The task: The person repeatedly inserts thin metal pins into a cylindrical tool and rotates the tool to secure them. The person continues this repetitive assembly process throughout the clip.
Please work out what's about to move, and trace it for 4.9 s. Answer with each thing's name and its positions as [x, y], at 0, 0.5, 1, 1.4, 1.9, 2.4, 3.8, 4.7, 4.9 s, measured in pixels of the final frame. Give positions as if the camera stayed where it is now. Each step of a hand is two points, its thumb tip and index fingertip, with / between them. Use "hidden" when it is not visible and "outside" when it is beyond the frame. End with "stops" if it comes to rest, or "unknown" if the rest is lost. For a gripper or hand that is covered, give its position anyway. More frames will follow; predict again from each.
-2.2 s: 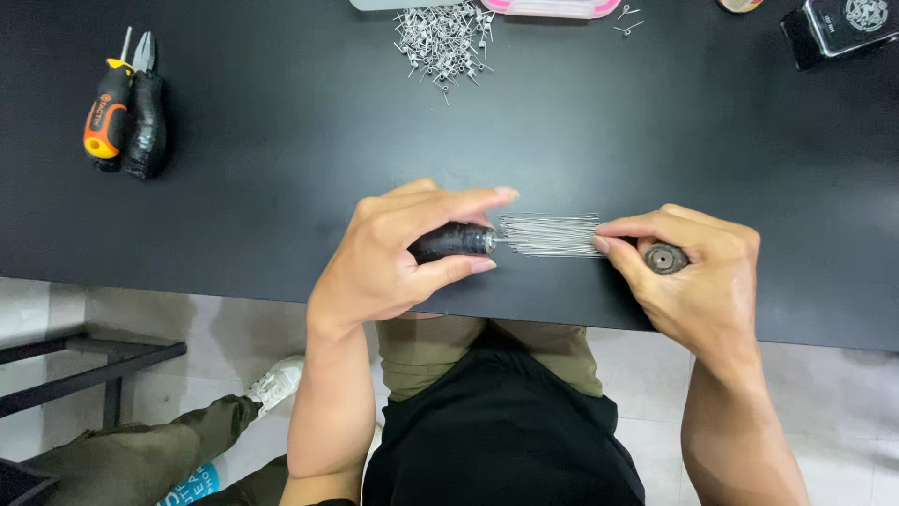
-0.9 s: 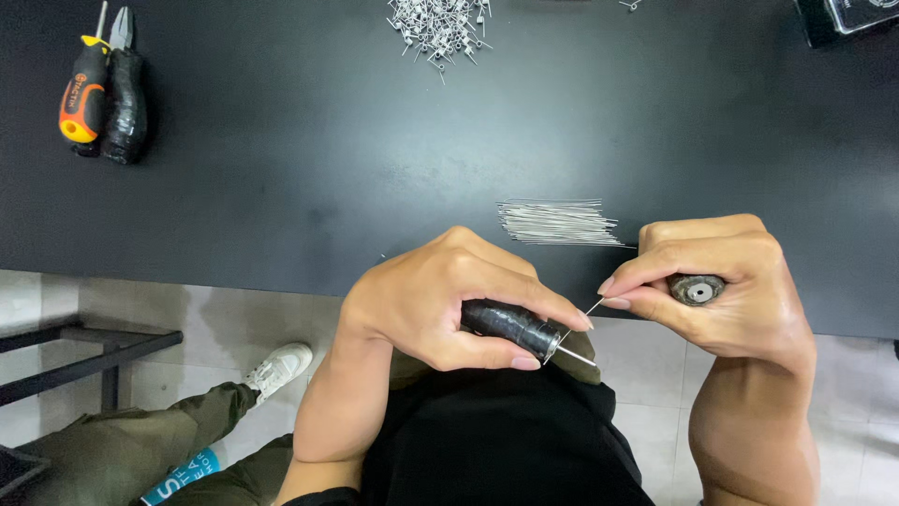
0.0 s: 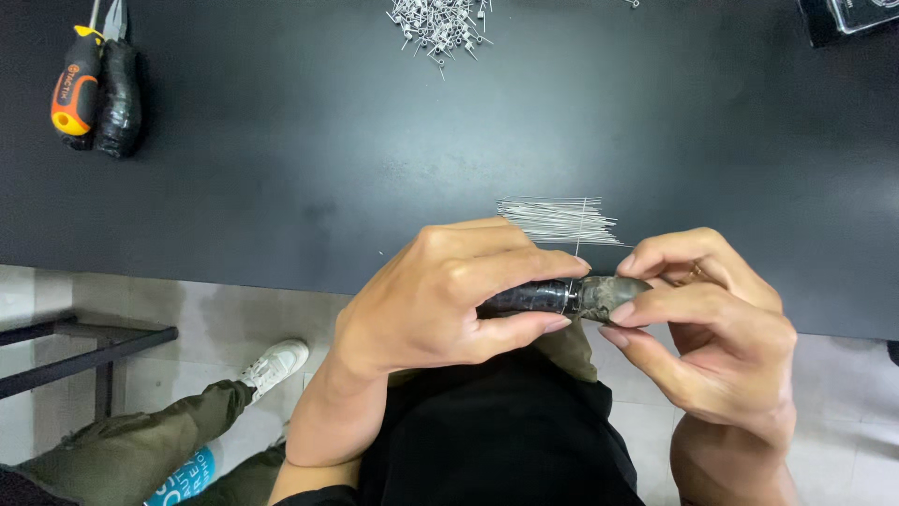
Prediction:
black tape-wrapped tool with metal rod tip: [534, 297] [535, 302] [559, 316] [554, 301] [551, 289] [551, 297] [462, 236] [425, 98] [455, 133]
gray-brown cylindrical tool with center hole: [614, 299] [612, 304] [620, 313] [611, 286] [607, 273] [611, 286] [692, 243] stops
thin metal pin: [579, 245] [568, 248] [590, 345] [575, 301] [564, 289] [572, 299] [503, 231] hidden hidden
left hand: [566, 318]/[576, 266] [567, 326]/[574, 271] [566, 338]/[609, 241] [561, 317]/[609, 218] [550, 303]/[581, 255] [557, 314]/[554, 277] [488, 247]/[495, 223] [448, 115]/[433, 89] [473, 153]/[463, 113]
right hand: [603, 321]/[624, 311] [598, 327]/[642, 297] [616, 330]/[621, 292] [617, 310]/[601, 263] [665, 246]/[592, 250] [596, 329]/[602, 261] [638, 212]/[657, 225] [635, 220]/[651, 229] [636, 218]/[650, 229]

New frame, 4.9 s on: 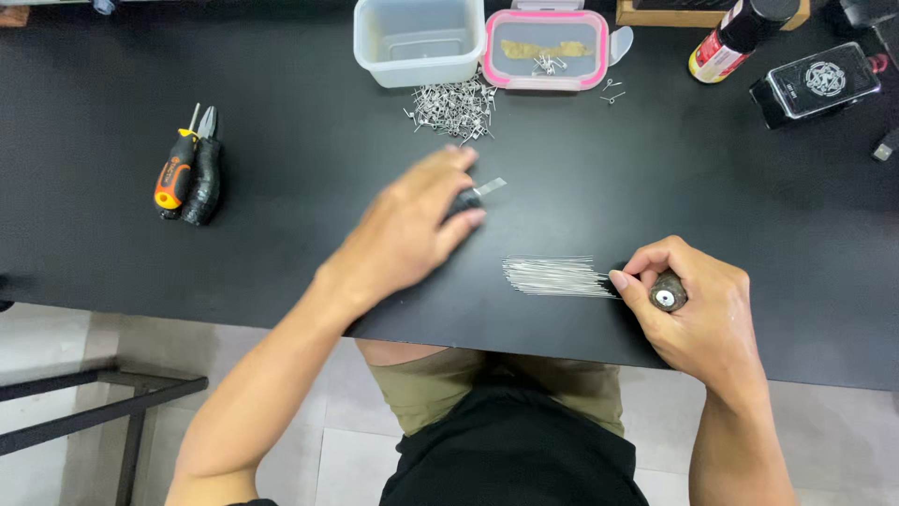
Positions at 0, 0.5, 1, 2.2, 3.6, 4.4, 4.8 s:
black tape-wrapped tool with metal rod tip: [464, 202] [499, 207] [478, 227] [507, 332] [432, 287] [449, 293] [488, 351]
gray-brown cylindrical tool with center hole: [666, 294] [663, 294] [650, 296] [628, 349] [630, 307] [642, 297] [680, 338]
bundle of straight metal pins: [556, 277] [556, 277] [556, 277] [556, 277] [544, 283] [543, 288] [527, 291]
left hand: [478, 218]/[470, 187] [514, 223]/[498, 209] [501, 241]/[494, 209] [539, 344]/[546, 320] [464, 286]/[462, 257] [484, 305]/[493, 275] [514, 376]/[549, 336]
right hand: [620, 271]/[633, 281] [617, 273]/[629, 282] [598, 288]/[603, 256] [603, 328]/[638, 246] [580, 289]/[582, 290] [584, 278]/[584, 283] [598, 336]/[600, 337]

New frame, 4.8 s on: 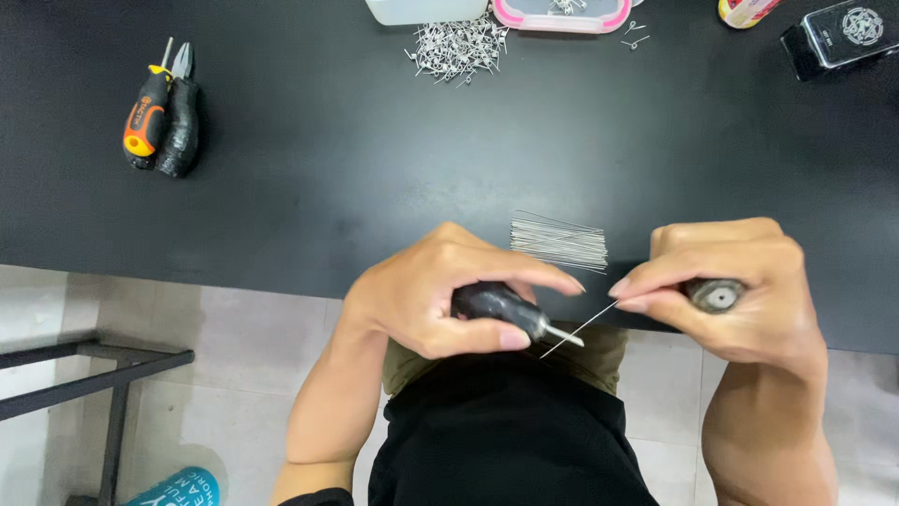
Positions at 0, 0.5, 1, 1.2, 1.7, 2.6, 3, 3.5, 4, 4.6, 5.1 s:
black tape-wrapped tool with metal rod tip: [500, 309] [511, 325] [517, 317] [523, 304] [533, 302] [561, 315] [560, 300] [555, 295] [557, 302] [532, 299] [521, 287]
gray-brown cylindrical tool with center hole: [714, 294] [696, 294] [645, 266] [633, 312] [612, 306] [620, 313] [613, 291] [607, 281] [611, 294] [658, 289] [669, 255]
thin metal pin: [579, 329] [576, 325] [578, 287] [579, 255] [575, 255] [591, 338] [579, 298] [569, 295] [575, 304] [567, 296] [554, 285]
left hand: [529, 336]/[568, 292] [540, 360]/[583, 323] [551, 345]/[579, 295] [564, 337]/[577, 272] [562, 322]/[575, 272] [567, 338]/[610, 228] [561, 316]/[607, 223] [555, 306]/[587, 260] [559, 319]/[565, 278] [562, 344]/[579, 229] [547, 298]/[551, 274]
right hand: [620, 294]/[622, 295] [611, 292]/[610, 295] [669, 271]/[639, 253] [622, 337]/[654, 283] [603, 334]/[628, 312] [616, 341]/[621, 292] [638, 301]/[602, 273] [653, 243]/[591, 267] [598, 334]/[594, 278] [645, 308]/[670, 265] [625, 225]/[630, 230]

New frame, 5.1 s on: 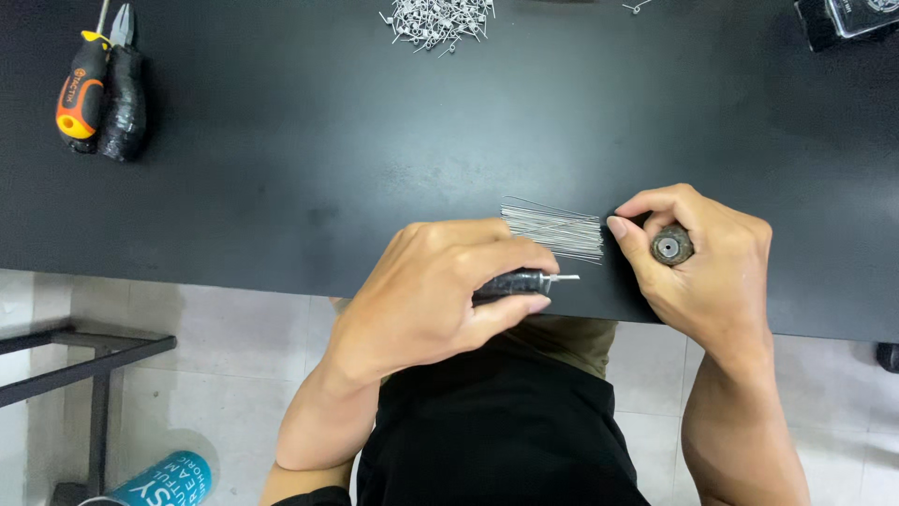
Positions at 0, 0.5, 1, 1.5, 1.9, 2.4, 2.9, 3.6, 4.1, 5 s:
black tape-wrapped tool with metal rod tip: [511, 284] [406, 169] [436, 230] [440, 234] [446, 257] [502, 322] [502, 328] [503, 329] [505, 331] [513, 291]
gray-brown cylindrical tool with center hole: [670, 245] [653, 257] [661, 256] [667, 255] [722, 258] [703, 291] [696, 295] [693, 295] [687, 295] [595, 293]
thin metal pin: [548, 281] [457, 94] hidden hidden hidden hidden hidden hidden hidden hidden
thin metal pin: hidden hidden hidden hidden [607, 242] [573, 323] [571, 327] [570, 327] [570, 326] [563, 243]
left hand: [540, 295]/[544, 270] [416, 181]/[431, 85] [477, 243]/[490, 179] [479, 251]/[490, 195] [489, 278]/[511, 228] [531, 360]/[584, 302] [529, 365]/[578, 321] [531, 368]/[578, 326] [534, 365]/[572, 331] [550, 319]/[564, 262]
right hand: [623, 212]/[629, 217] [577, 266]/[606, 201] [595, 228]/[598, 224] [601, 225]/[599, 232] [628, 231]/[635, 239] [614, 288]/[613, 285] [608, 290]/[606, 293] [609, 290]/[608, 293] [606, 301]/[608, 279] [591, 314]/[603, 306]

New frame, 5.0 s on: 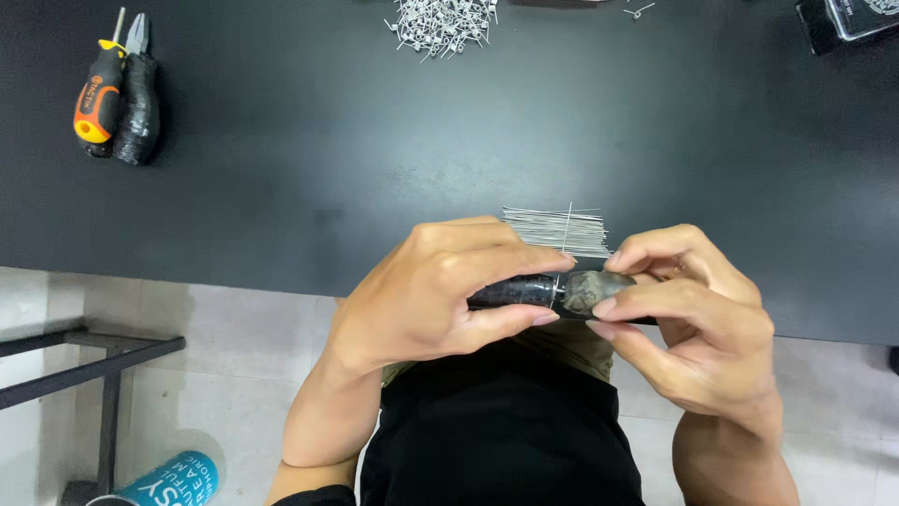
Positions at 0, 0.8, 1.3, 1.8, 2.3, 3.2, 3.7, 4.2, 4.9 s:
black tape-wrapped tool with metal rod tip: [515, 291] [553, 315] [552, 298] [544, 290] [549, 294] [513, 286] [466, 226] [439, 224] [503, 315]
gray-brown cylindrical tool with center hole: [597, 294] [616, 309] [606, 279] [602, 273] [605, 280] [675, 249] [662, 257] [654, 262] [692, 286]
thin metal pin: [565, 245] [589, 347] [579, 324] [569, 301] [566, 292] [554, 281] [503, 217] hidden hidden
left hand: [552, 319]/[566, 263] [562, 330]/[600, 250] [553, 303]/[592, 261] [551, 303]/[559, 261] [553, 311]/[576, 254] [544, 296]/[545, 272] [488, 240]/[495, 208] [472, 239]/[469, 136] [527, 348]/[588, 286]
right hand: [593, 315]/[605, 307] [611, 331]/[618, 287] [655, 246]/[650, 310] [605, 332]/[608, 238] [601, 294]/[592, 263] [621, 223]/[637, 225] [597, 242]/[610, 209] [596, 232]/[595, 242] [606, 289]/[605, 295]

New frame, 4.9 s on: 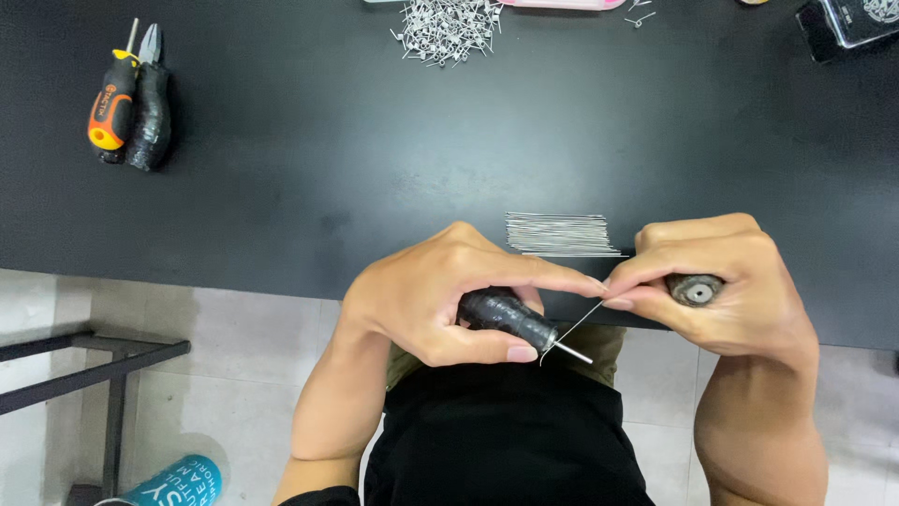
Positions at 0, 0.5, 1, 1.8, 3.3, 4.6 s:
black tape-wrapped tool with metal rod tip: [507, 316] [508, 319] [510, 324] [511, 324] [565, 311] [552, 290]
gray-brown cylindrical tool with center hole: [694, 288] [689, 284] [685, 288] [677, 271] [620, 299] [606, 276]
thin metal pin: [573, 327] [569, 326] [574, 323] [580, 306] [596, 354] [568, 282]
left hand: [531, 350]/[591, 288] [533, 354]/[585, 306] [537, 355]/[575, 329] [536, 352]/[575, 326] [571, 324]/[593, 272] [555, 304]/[589, 235]
right hand: [609, 291]/[608, 297] [608, 288]/[606, 290] [604, 293]/[605, 296] [607, 305]/[619, 253] [664, 274]/[607, 283] [642, 238]/[633, 301]

